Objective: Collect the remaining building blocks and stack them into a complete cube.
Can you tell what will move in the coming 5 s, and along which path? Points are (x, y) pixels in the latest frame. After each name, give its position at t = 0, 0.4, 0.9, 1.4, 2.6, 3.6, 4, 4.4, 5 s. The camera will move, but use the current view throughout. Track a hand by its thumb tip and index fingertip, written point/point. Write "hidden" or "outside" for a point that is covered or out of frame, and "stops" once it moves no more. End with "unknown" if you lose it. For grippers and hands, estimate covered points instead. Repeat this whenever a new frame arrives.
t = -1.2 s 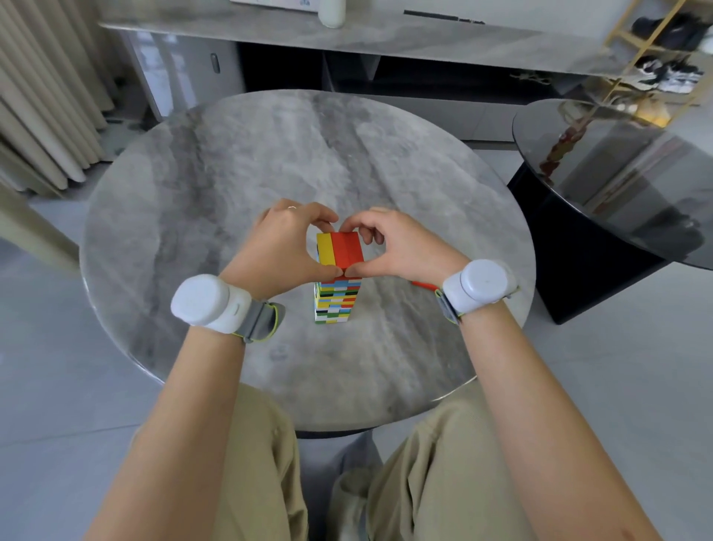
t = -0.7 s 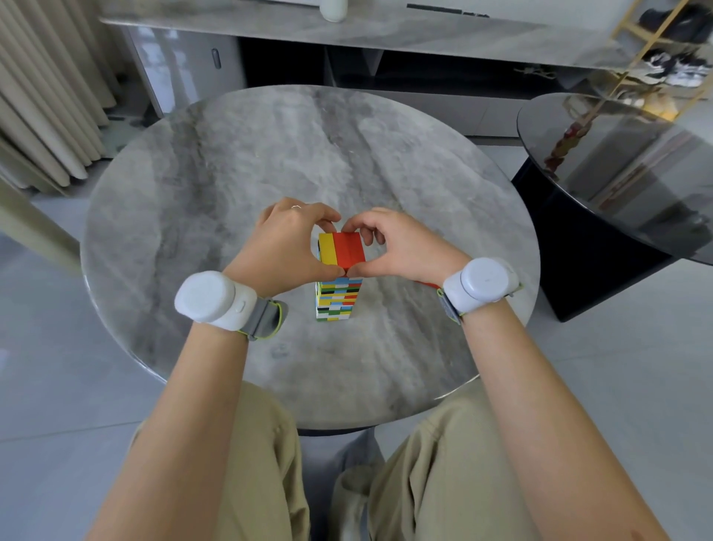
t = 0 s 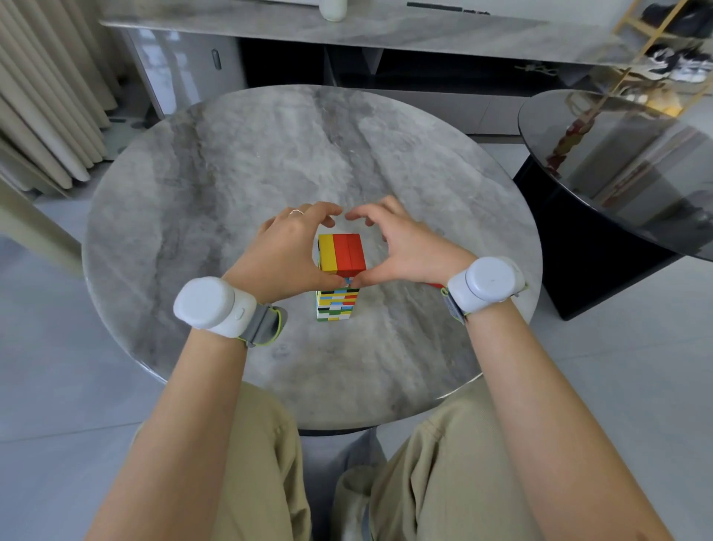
green block: hidden hidden hidden (415, 268) (439, 280) (420, 310) (419, 310) (420, 313) (409, 317)
red block: (430, 282) (430, 282) (430, 282) (430, 282) (428, 295) (430, 312) (429, 311) (430, 309) (419, 311)
black block: hidden hidden hidden (472, 305) (478, 294) (452, 311) (450, 311) (449, 310) (431, 305)
left hand: (351, 280)/(342, 205) (348, 275)/(339, 208) (347, 272)/(340, 209) (384, 251)/(364, 182) (428, 300)/(436, 285) (424, 328)/(423, 293) (429, 323)/(421, 296) (415, 342)/(407, 283) (402, 341)/(396, 293)
right hand: (346, 286)/(343, 216) (344, 281)/(340, 232) (343, 277)/(340, 233) (395, 241)/(391, 184) (459, 299)/(460, 282) (434, 332)/(431, 298) (434, 330)/(430, 295) (422, 311)/(457, 304) (408, 330)/(435, 299)

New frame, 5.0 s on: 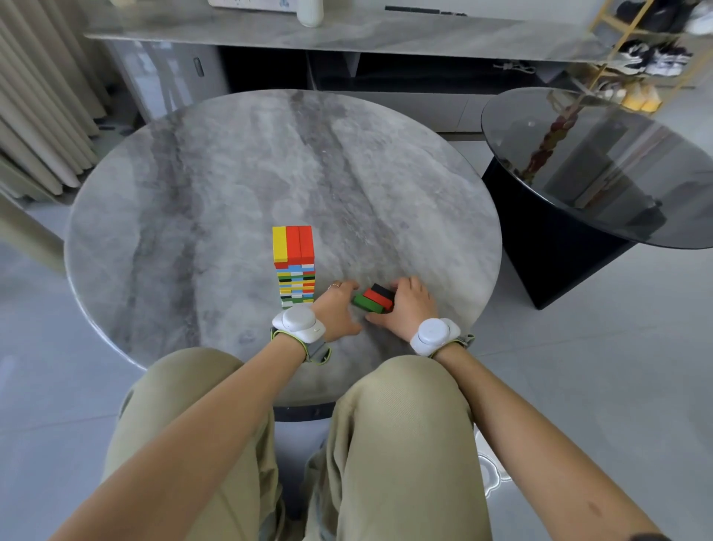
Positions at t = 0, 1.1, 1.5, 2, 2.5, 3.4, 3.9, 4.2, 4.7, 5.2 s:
green block: (368, 303) (289, 235) (290, 244) stops
red block: (378, 298) (288, 223) (288, 231) (290, 235) stops
black block: (383, 291) (282, 211) (283, 221) (286, 224) stops
left hand: (360, 325)/(356, 282) (286, 260)/(263, 200) (290, 260)/(279, 209) (287, 254)/(280, 212) (292, 259)/(279, 208) (266, 208)/(300, 214) (268, 202)/(292, 224) (277, 199)/(290, 208) (290, 265)/(279, 199) (292, 262)/(283, 204)
right hand: (366, 315)/(393, 287) (291, 245)/(287, 210) (294, 253)/(289, 219) (295, 257)/(290, 222) (294, 263)/(285, 215) (322, 186)/(313, 203) (305, 193)/(296, 211) (306, 193)/(297, 204) (296, 269)/(296, 216) (295, 264)/(295, 227)

